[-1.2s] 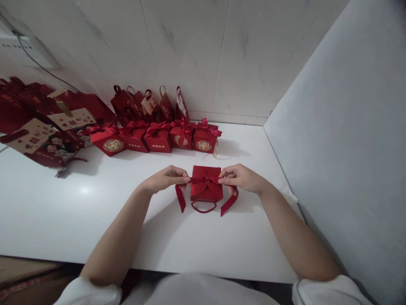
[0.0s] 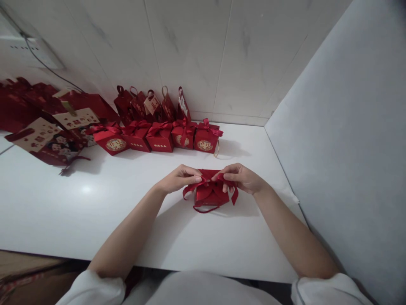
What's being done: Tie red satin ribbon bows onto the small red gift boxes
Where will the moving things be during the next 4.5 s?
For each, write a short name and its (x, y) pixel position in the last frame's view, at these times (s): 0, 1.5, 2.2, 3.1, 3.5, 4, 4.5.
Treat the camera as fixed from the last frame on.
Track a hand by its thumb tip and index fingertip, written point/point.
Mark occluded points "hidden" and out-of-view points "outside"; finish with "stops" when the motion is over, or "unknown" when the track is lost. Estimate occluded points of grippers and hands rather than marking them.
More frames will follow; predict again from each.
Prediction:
small red gift box with cord handle: (211, 188) (200, 184) (201, 184) (198, 184) (199, 184) (199, 183) (202, 181)
red satin ribbon: (208, 180) (201, 176) (201, 173) (200, 175) (201, 177) (203, 173) (203, 179)
left hand: (203, 179)/(202, 186) (202, 176)/(199, 171) (202, 178)/(206, 175) (199, 171)/(203, 173) (200, 180)/(202, 175) (195, 175)/(198, 165) (191, 181)/(183, 186)
right hand: (222, 177)/(219, 179) (205, 177)/(209, 177) (205, 174)/(212, 173) (207, 179)/(201, 182) (208, 180)/(199, 184) (212, 170)/(213, 168) (213, 181)/(217, 188)

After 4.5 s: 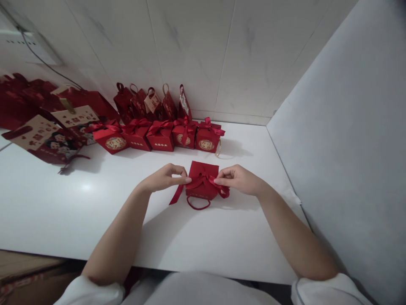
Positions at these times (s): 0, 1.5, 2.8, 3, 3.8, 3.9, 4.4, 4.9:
left hand: (192, 181)/(183, 186) (202, 179)/(202, 180) (192, 184)/(189, 188) (189, 185)/(187, 188) (197, 175)/(196, 178) (199, 176)/(198, 178) (197, 172)/(200, 169) (198, 175)/(203, 169)
right hand: (214, 181)/(219, 188) (211, 175)/(210, 173) (222, 173)/(223, 178) (224, 170)/(223, 175) (213, 171)/(213, 178) (212, 173)/(209, 176) (209, 173)/(204, 173) (208, 174)/(206, 174)

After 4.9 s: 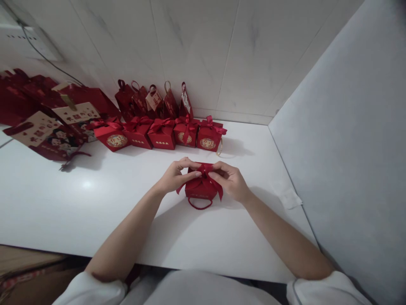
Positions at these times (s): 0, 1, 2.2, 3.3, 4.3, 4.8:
left hand: (200, 174)/(205, 168) (201, 176)/(202, 172) (201, 178)/(203, 176) (203, 179)/(202, 177) (197, 173)/(203, 176) (195, 174)/(195, 169)
right hand: (210, 173)/(208, 173) (207, 180)/(206, 178) (205, 177)/(206, 174) (212, 180)/(202, 183) (207, 170)/(205, 172) (203, 176)/(201, 173)

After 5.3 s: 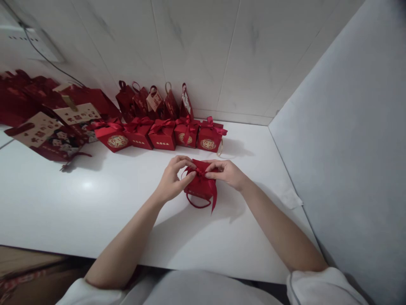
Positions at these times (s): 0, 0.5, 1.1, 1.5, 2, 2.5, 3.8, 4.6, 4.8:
small red gift box with cord handle: (200, 181) (201, 181) (202, 180) (203, 181) (201, 182) (199, 185) (205, 190) stops
red satin ribbon: (200, 174) (201, 175) (202, 173) (203, 175) (204, 178) (207, 180) (209, 186) stops
left hand: (196, 172)/(196, 170) (194, 172)/(193, 175) (189, 172)/(189, 175) (195, 175)/(192, 175) (193, 172)/(187, 180) (201, 177)/(198, 177) (205, 189)/(204, 187) stops
right hand: (205, 176)/(205, 174) (207, 171)/(208, 174) (215, 167)/(217, 172) (212, 167)/(215, 175) (214, 174)/(219, 180) (215, 182)/(216, 179) (212, 183)/(216, 188) (213, 177)/(214, 184) (214, 177)/(214, 184)

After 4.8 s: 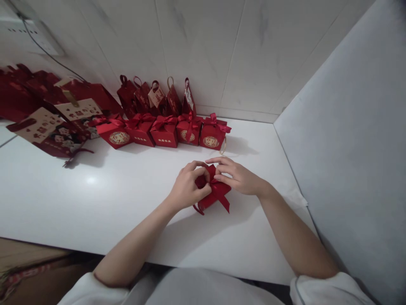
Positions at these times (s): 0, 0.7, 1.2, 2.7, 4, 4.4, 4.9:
small red gift box with cord handle: (209, 188) (208, 187) (205, 188) (208, 185) (201, 186) stops
red satin ribbon: (213, 184) (210, 180) (206, 182) (213, 181) (206, 180) (203, 178) (202, 177)
left hand: (207, 185)/(208, 184) (202, 178)/(204, 175) (200, 179)/(199, 177) (200, 188)/(195, 187) (203, 179)/(186, 181) (200, 178)/(183, 179) (199, 171)/(192, 183)
right hand: (217, 176)/(217, 183) (220, 172)/(219, 174) (207, 182)/(210, 184) (221, 180)/(223, 181) (204, 189)/(203, 193) (203, 185)/(201, 190) (204, 182)/(201, 187)

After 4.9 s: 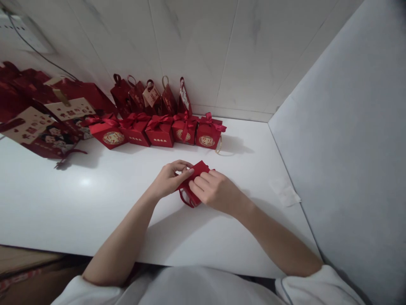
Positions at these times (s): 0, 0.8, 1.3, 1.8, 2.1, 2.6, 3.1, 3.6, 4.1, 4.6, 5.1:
small red gift box with cord handle: (197, 183) (198, 182) (198, 180) (198, 181) (198, 181) (198, 183) (198, 182) (197, 175) stops
red satin ribbon: (197, 176) (202, 178) (201, 177) (203, 175) (201, 176) (201, 178) (202, 175) (195, 169) (197, 169) stops
left hand: (194, 170)/(188, 183) (199, 177)/(182, 179) (198, 174)/(180, 179) (193, 170)/(182, 180) (194, 174)/(182, 179) (194, 172)/(181, 179) (195, 178)/(185, 183) (190, 167)/(177, 174) (193, 171)/(177, 176) (193, 170)/(178, 176) (194, 170)/(181, 178)
right hand: (199, 182)/(197, 187) (205, 186)/(204, 193) (205, 189)/(202, 195) (212, 167)/(209, 170) (208, 176)/(207, 178) (209, 179)/(214, 184) (210, 173)/(205, 169) (197, 196)/(189, 197) (194, 189)/(189, 189) (211, 179)/(198, 176) (201, 180)/(199, 185)

